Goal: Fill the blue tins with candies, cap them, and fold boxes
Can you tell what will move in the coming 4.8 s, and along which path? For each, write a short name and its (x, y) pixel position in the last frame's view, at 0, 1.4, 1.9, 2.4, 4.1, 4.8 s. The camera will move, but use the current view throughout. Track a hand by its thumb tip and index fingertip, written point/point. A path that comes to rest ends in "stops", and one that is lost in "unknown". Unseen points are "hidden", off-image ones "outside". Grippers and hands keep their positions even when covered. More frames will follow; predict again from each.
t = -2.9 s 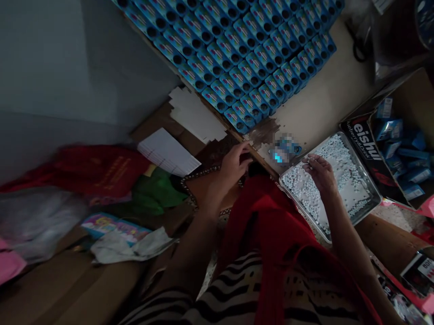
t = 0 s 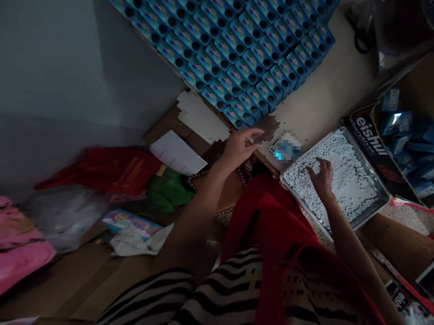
blue candy tin: (390, 99) (390, 99) (383, 101) (387, 129) (312, 166) (337, 177)
left hand: (262, 144)/(263, 133) (258, 128)/(266, 127) (257, 134)/(266, 130) (328, 137)/(337, 122) (319, 173)/(313, 165) (340, 186)/(335, 174)
right hand: (308, 165)/(315, 157) (344, 52)/(341, 40) (372, 107)/(391, 99) (375, 136)/(387, 127) (323, 185)/(329, 177) (341, 192)/(334, 185)

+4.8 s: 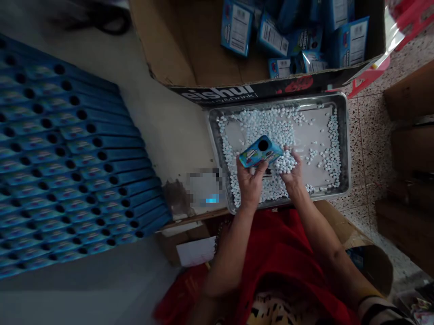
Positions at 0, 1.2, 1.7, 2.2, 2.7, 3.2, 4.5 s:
blue candy tin: (260, 152) (257, 164) (255, 166) (245, 162) (241, 169) (247, 172) (244, 175)
left hand: (267, 162)/(257, 152) (257, 169)/(251, 160) (252, 172)/(249, 163) (251, 168)/(241, 161) (246, 174)/(237, 164) (242, 177)/(244, 165) (240, 181)/(241, 171)
right hand: (294, 148)/(284, 148) (288, 133)/(276, 144) (288, 143)/(266, 154) (268, 163)/(252, 151) (249, 151)/(250, 132) unknown

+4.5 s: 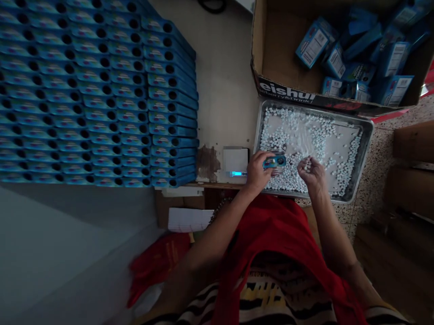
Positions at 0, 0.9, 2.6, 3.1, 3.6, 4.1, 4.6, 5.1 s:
blue candy tin: (275, 162) (272, 162) (230, 157) (230, 157) (235, 157) (263, 157) (254, 154) (246, 169)
left hand: (271, 166)/(276, 157) (270, 166)/(270, 157) (210, 195)/(205, 185) (218, 175)/(202, 158) (232, 163)/(228, 154) (260, 162)/(258, 154) (254, 161)/(250, 151) (252, 174)/(242, 165)
right hand: (309, 152)/(312, 157) (286, 164)/(288, 161) (294, 161)/(300, 160) (279, 169)/(284, 164) (242, 160)/(238, 162) (272, 159)/(263, 160) (287, 175)/(283, 168) (283, 169)/(284, 168)

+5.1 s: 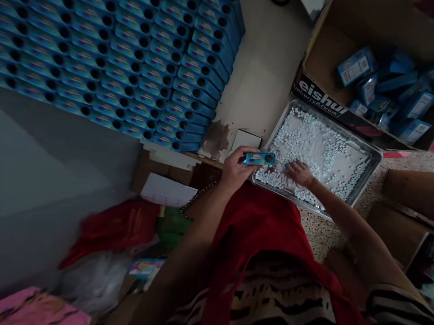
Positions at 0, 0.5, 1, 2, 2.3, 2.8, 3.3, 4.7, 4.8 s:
blue candy tin: (259, 159) (291, 164) (292, 161) (240, 142) (238, 142) (232, 143) (239, 140) (244, 140) (259, 143)
left hand: (263, 166)/(257, 154) (289, 171)/(289, 160) (289, 167)/(290, 157) (241, 150)/(239, 139) (241, 149)/(241, 135) (222, 141)/(216, 132) (235, 136)/(232, 131) (244, 148)/(242, 135) (258, 149)/(260, 140)
right hand: (287, 172)/(287, 171) (334, 151)/(327, 161) (329, 150)/(323, 165) unknown

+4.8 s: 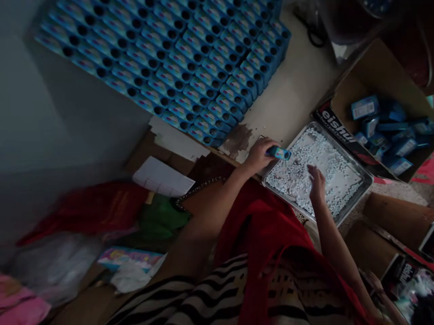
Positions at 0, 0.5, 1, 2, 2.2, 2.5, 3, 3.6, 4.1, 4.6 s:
blue candy tin: (279, 153) (289, 176) (282, 173) (262, 150) stops
left hand: (278, 158)/(282, 151) (286, 177)/(298, 175) (279, 174)/(285, 169) (218, 172)/(213, 162) (221, 175)/(216, 163) (223, 179)/(222, 168) (223, 181)/(222, 171) (228, 182)/(228, 171) (228, 181)/(228, 170) (230, 178)/(229, 166)
right hand: (314, 168)/(308, 168) (297, 167)/(292, 169) (293, 164)/(291, 166) (274, 163)/(277, 158) (271, 162)/(274, 158) (273, 160)/(275, 156) (272, 158)/(274, 154) (270, 157)/(272, 154) (270, 157)/(273, 151) (284, 159)/(285, 157)

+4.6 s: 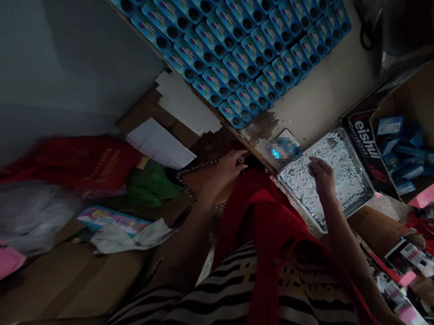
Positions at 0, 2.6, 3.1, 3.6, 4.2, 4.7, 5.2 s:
blue candy tin: (288, 146) (350, 27) (344, 36) (344, 36) hidden hidden hidden
blue candy tin: (390, 126) (390, 126) (388, 133) (384, 119) (304, 162) (320, 172) (339, 180)
left hand: (247, 166)/(248, 153) (354, 42)/(355, 30) (387, 138)/(395, 126) (388, 133)/(389, 112) (308, 167)/(300, 157) (324, 174)/(321, 167) (343, 186)/(339, 177)
right hand: (312, 162)/(310, 159) (324, 179)/(316, 180) (349, 188)/(345, 185) (332, 175)/(332, 169) (331, 190)/(342, 186) (329, 184)/(333, 175) (331, 184)/(326, 177)

